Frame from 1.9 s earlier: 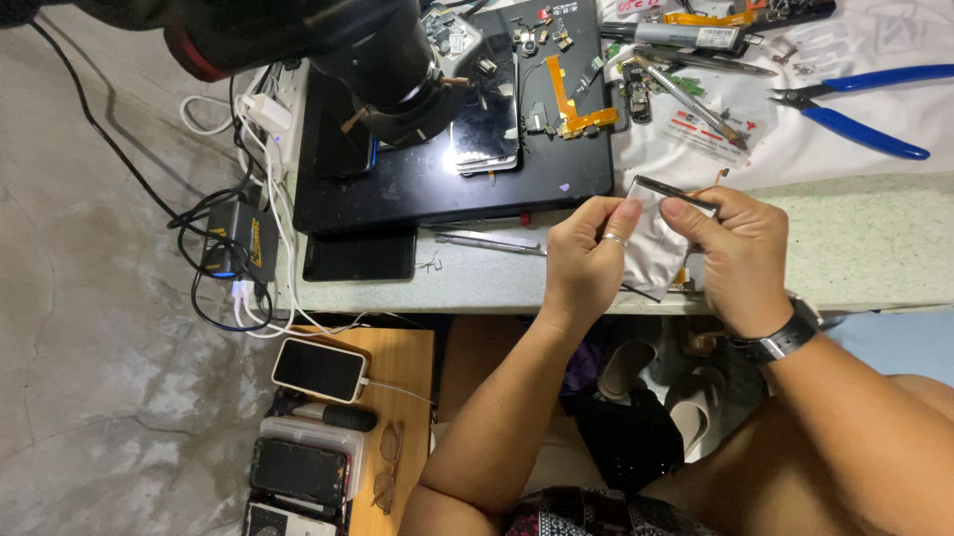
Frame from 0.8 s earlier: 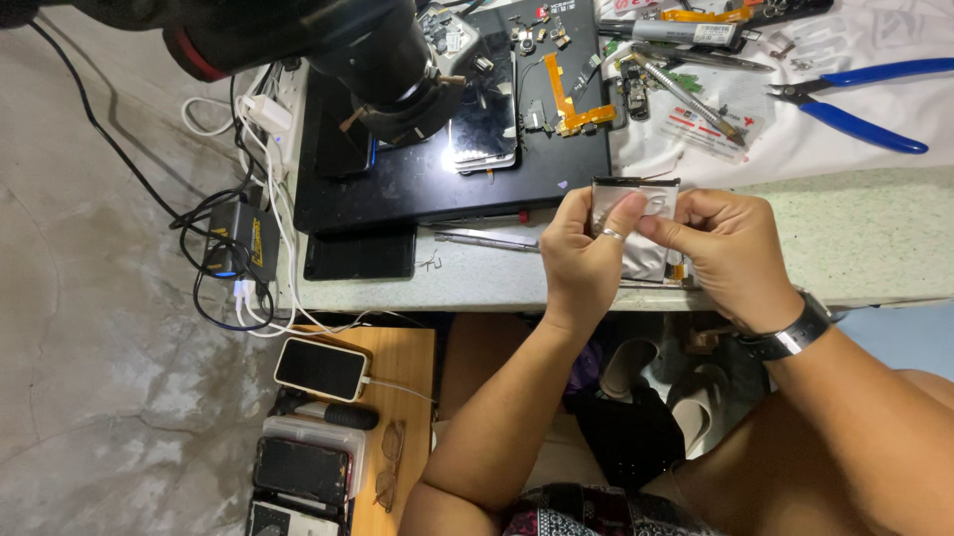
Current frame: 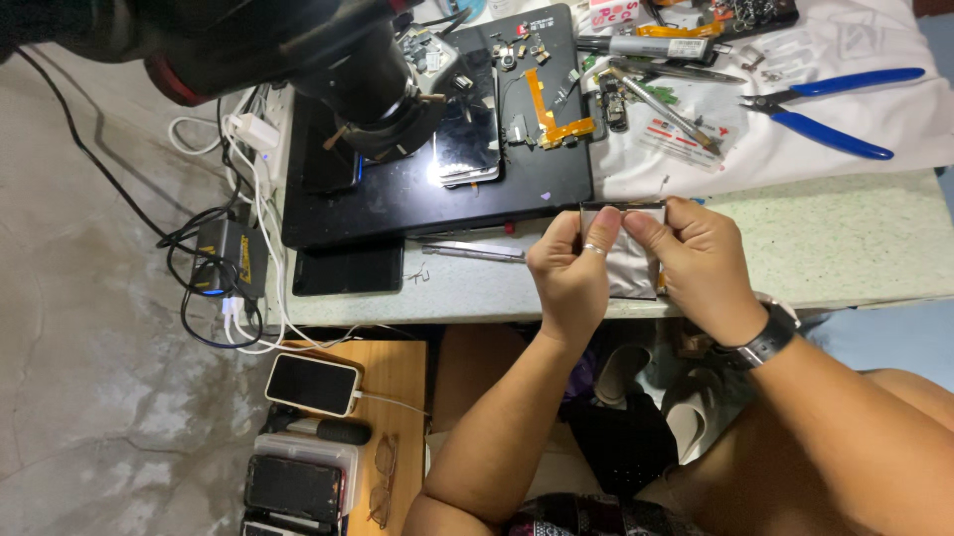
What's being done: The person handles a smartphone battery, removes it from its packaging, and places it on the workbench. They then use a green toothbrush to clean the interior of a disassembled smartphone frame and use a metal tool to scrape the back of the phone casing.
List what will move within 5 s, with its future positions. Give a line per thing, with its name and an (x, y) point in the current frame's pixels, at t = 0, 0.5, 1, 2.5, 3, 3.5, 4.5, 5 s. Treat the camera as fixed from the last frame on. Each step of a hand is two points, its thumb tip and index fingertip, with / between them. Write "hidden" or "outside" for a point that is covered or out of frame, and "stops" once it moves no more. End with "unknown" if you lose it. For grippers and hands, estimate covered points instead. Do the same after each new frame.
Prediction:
silver smartphone battery: (622, 250) (666, 217) (633, 221) (642, 196) (621, 193) (621, 198) (600, 227) (591, 238)
left hand: (611, 212)/(599, 250) (671, 241)/(645, 234) (639, 237)/(620, 236) (637, 239)/(610, 191) (589, 227)/(591, 188) (605, 226)/(602, 220) (605, 219)/(596, 223) (561, 216)/(581, 240)
right hand: (636, 220)/(653, 251) (688, 178)/(703, 206) (653, 176)/(671, 202) (638, 206)/(641, 194) (625, 220)/(617, 200) (621, 236)/(619, 214) (600, 257)/(598, 219) (599, 262)/(590, 228)

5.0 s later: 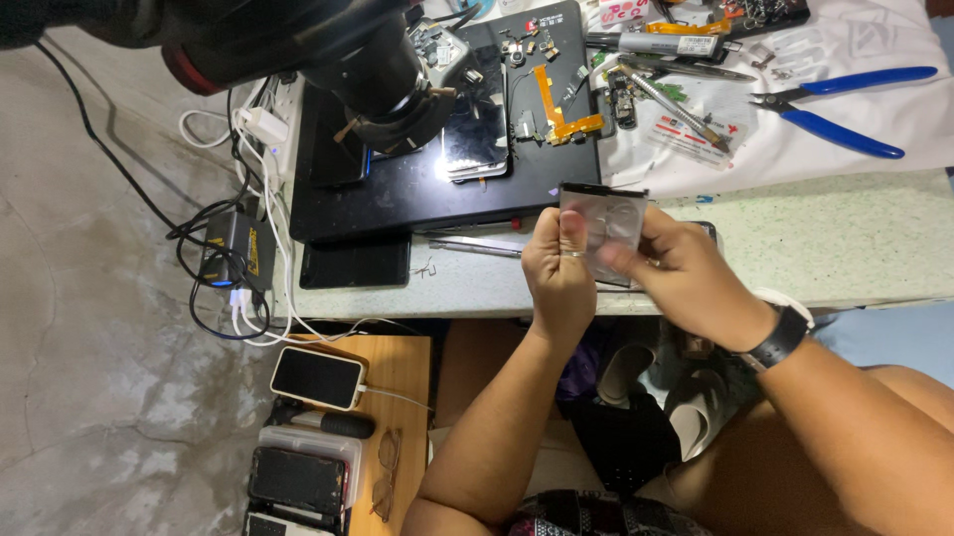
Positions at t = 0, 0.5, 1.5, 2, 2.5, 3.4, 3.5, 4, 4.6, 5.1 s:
silver smartphone battery: (601, 234) (595, 234) (579, 243) (612, 231) (653, 221) (664, 219) (664, 220) (657, 223) (635, 207) (636, 236)
left hand: (571, 211)/(590, 235) (541, 167)/(566, 212) (533, 171)/(559, 216) (578, 180)/(594, 185) (653, 195)/(630, 215) (677, 223)/(644, 218) (675, 223)/(644, 223) (650, 221)/(639, 224) (612, 192)/(624, 212) (640, 208)/(631, 214)
right hand: (609, 257)/(600, 224) (595, 256)/(589, 220) (588, 275)/(578, 232) (629, 222)/(620, 220) (669, 190)/(679, 201) (698, 174)/(692, 192) (696, 174)/(694, 193) (702, 169)/(677, 200) (658, 193)/(658, 210) (655, 204)/(646, 215)

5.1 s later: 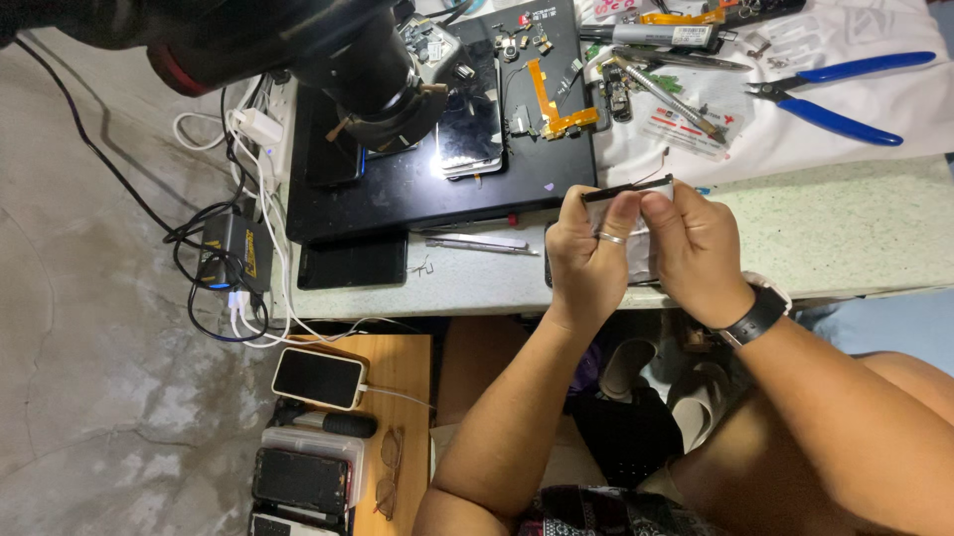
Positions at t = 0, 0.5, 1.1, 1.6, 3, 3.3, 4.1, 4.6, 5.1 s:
silver smartphone battery: (630, 228) (630, 231) (602, 222) (596, 233) (597, 235) (598, 237) (629, 212) (632, 209) (652, 178)
left hand: (634, 199)/(625, 205) (624, 198)/(620, 213) (611, 192)/(598, 190) (611, 191)/(587, 195) (576, 191)/(582, 210) (576, 191)/(579, 214) (621, 220)/(633, 222) (625, 223)/(621, 219) (674, 248)/(635, 193)
right hand: (649, 195)/(641, 206) (660, 193)/(649, 231) (622, 206)/(632, 226) (608, 222)/(626, 223) (617, 212)/(620, 220) (613, 213)/(625, 226) (641, 191)/(645, 204) (627, 197)/(638, 196) (683, 161)/(657, 176)

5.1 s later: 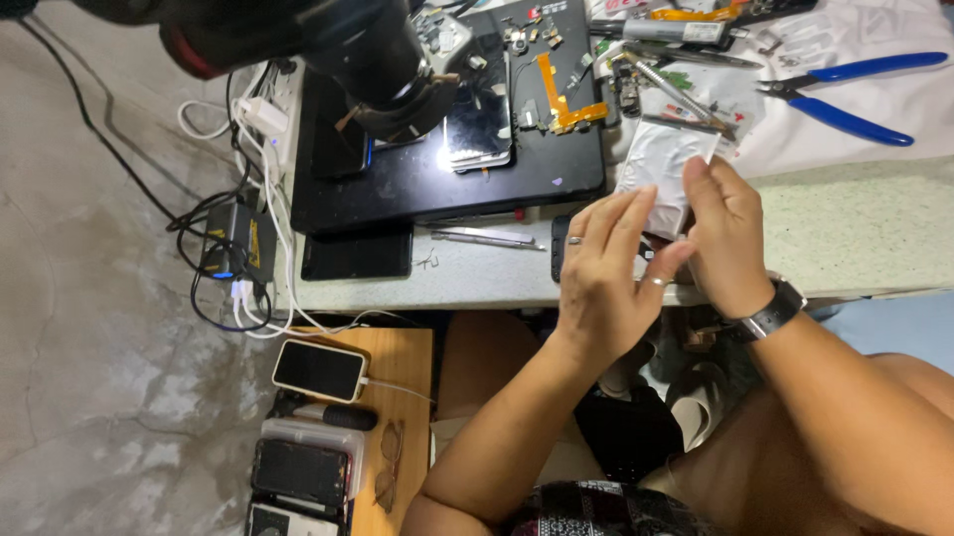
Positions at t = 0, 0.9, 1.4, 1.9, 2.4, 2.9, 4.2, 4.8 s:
silver smartphone battery: (662, 177) (634, 195) (677, 215) (613, 237) (347, 132) hidden (377, 193) (372, 195)
left hand: (684, 247)/(646, 191) (597, 218)/(606, 211) (656, 246)/(655, 231) (584, 257)/(588, 246) (333, 157)/(326, 135) (343, 96)/(343, 90) (380, 216)/(379, 214) (633, 343)/(627, 328)
right hand: (694, 160)/(666, 175) (664, 201)/(660, 197) (713, 160)/(684, 169) (685, 189)/(639, 194) (776, 124)/(754, 202) (745, 149)/(736, 144) (752, 146)/(741, 159) (645, 353)/(637, 321)

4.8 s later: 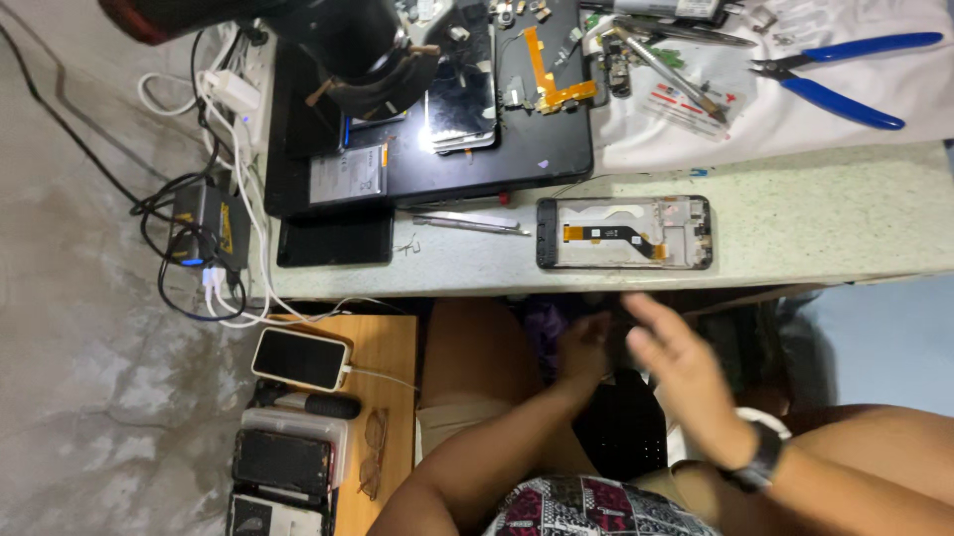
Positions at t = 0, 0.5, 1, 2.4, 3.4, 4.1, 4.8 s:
disassembled smartphone frame with flex cable: (623, 232) (623, 232) (623, 232) (642, 247) stops
left hand: (627, 329)/(620, 314) (717, 430)/(720, 403) (625, 381)/(633, 372) (571, 243)/(554, 224) (570, 238)/(565, 223) (569, 237)/(562, 216) (573, 236)/(568, 224)
right hand: (638, 339)/(631, 306) (662, 389)/(652, 352) (657, 353)/(657, 359) (579, 215)/(565, 201) (599, 216)/(599, 210) (594, 215)/(596, 201) (585, 204)/(593, 199)

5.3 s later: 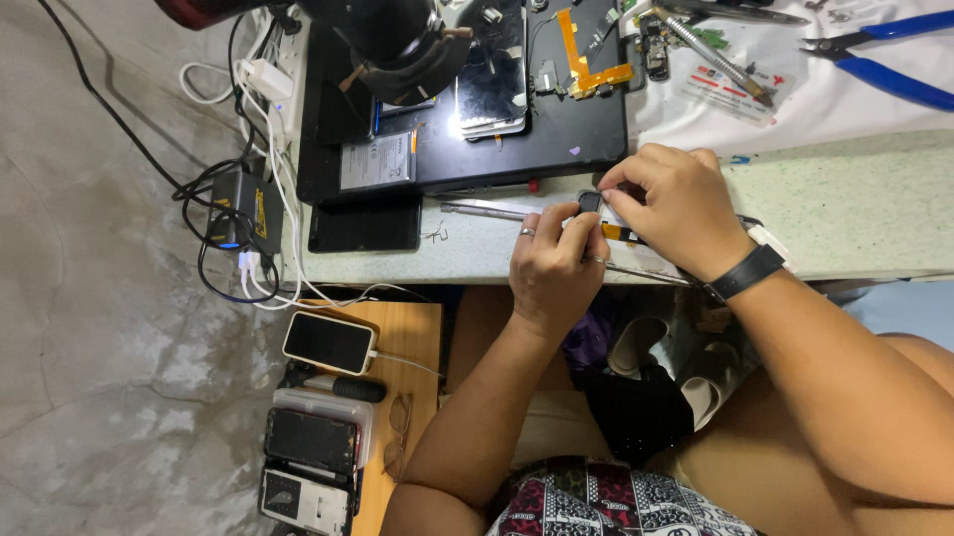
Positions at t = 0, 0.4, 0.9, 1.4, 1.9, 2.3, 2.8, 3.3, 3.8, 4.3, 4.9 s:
disassembled smartphone frame with flex cable: (666, 240) (667, 241) (664, 244) (660, 245) (651, 215) stops
left hand: (593, 227)/(593, 216) (592, 224)/(592, 218) (598, 221)/(591, 220) (595, 222)/(592, 225) (589, 220)/(587, 210) (541, 211)/(549, 224) (579, 225)/(575, 229) (649, 251)/(625, 250) (680, 340)/(679, 325) (536, 213)/(530, 201) (564, 216)/(551, 180)
right hand: (606, 195)/(613, 195) (607, 197)/(612, 195) (618, 199)/(610, 192) (671, 214)/(664, 202) (723, 234)/(723, 210) (709, 227)/(714, 222) (751, 181)/(744, 182) (922, 195)/(886, 187) outside/(925, 121) (590, 260)/(583, 201) (585, 271)/(600, 194)

